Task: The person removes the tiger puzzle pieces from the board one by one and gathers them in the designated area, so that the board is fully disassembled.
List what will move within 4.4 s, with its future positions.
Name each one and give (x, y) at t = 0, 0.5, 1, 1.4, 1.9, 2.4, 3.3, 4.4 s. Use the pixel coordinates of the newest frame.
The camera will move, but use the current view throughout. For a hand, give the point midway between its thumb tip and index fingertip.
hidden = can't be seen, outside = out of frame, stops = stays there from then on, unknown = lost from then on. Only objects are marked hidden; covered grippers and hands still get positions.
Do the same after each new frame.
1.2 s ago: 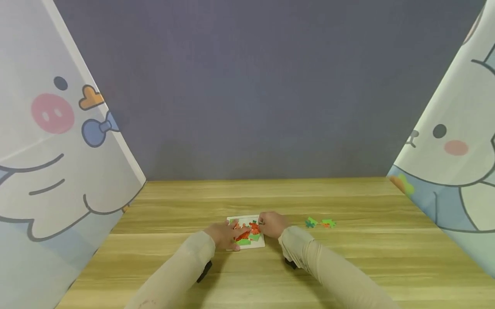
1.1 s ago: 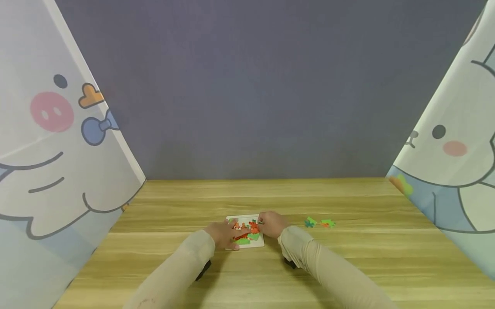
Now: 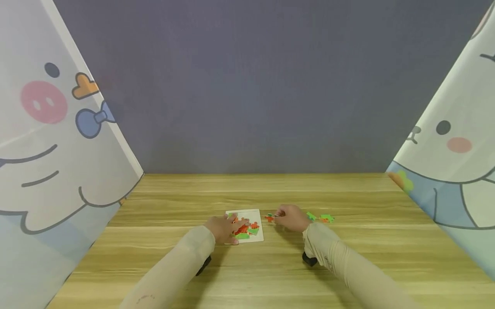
orange and dark green puzzle piece: (270, 219) (285, 220) (295, 221) (302, 223) (313, 226) (316, 229) stops
right hand: (275, 225) (290, 225) (299, 227) (307, 229) (319, 230) (321, 231) (324, 231) (321, 227)

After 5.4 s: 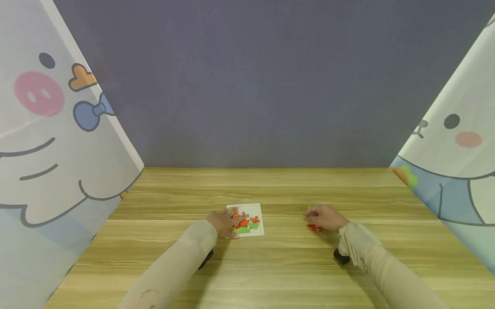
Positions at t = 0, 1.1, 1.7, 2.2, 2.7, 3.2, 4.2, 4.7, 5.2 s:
right hand: (307, 223) (292, 221) (288, 221) (285, 222) (282, 223) (283, 223) (267, 224) (262, 225) (257, 227)

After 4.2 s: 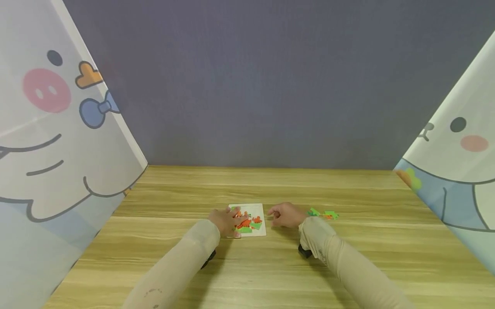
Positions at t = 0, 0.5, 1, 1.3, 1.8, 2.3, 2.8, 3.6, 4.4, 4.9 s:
right hand: (269, 224) (264, 225) (259, 227) (258, 227) (255, 229) (258, 230) (256, 225) (255, 225) (257, 223) (260, 223)

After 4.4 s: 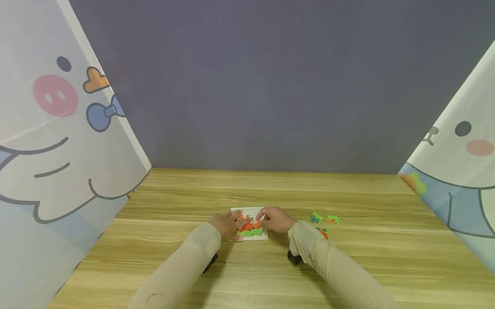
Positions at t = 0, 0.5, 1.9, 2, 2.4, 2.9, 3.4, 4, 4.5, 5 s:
orange and light green corner puzzle piece: (258, 228) (261, 228) (278, 224) (280, 224) (289, 225) (300, 225) (314, 223) (325, 233) (328, 241) (329, 249)
right hand: (259, 226) (262, 226) (278, 224) (280, 224) (288, 226) (301, 225) (315, 224) (326, 234) (328, 242) (329, 248)

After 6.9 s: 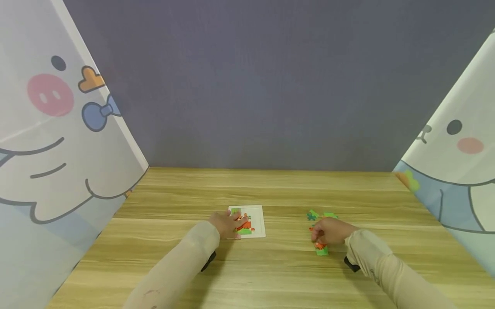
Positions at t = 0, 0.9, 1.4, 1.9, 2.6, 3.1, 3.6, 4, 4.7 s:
orange tiger-body puzzle piece: (246, 221) (246, 221) (246, 221) (246, 221) (246, 221) (244, 220) (246, 218) (247, 221) (270, 215)
left hand: (242, 233) (237, 243) (230, 242) (233, 228) (238, 222) (238, 226) (239, 226) (239, 226) (244, 231)
right hand: (321, 248) (303, 233) (284, 229) (265, 222) (247, 223) (242, 225) (244, 221) (247, 218) (271, 213)

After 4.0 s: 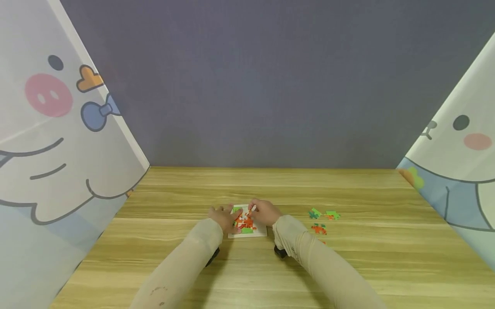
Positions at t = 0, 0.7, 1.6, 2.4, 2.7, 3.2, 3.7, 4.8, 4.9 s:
orange tiger-body puzzle piece: (248, 221) (271, 214) (322, 220) (338, 231) (340, 230) (336, 231) stops
right hand: (248, 217) (272, 212) (323, 216) (340, 225) (342, 225) (339, 226) (319, 223) (252, 232) (252, 235)

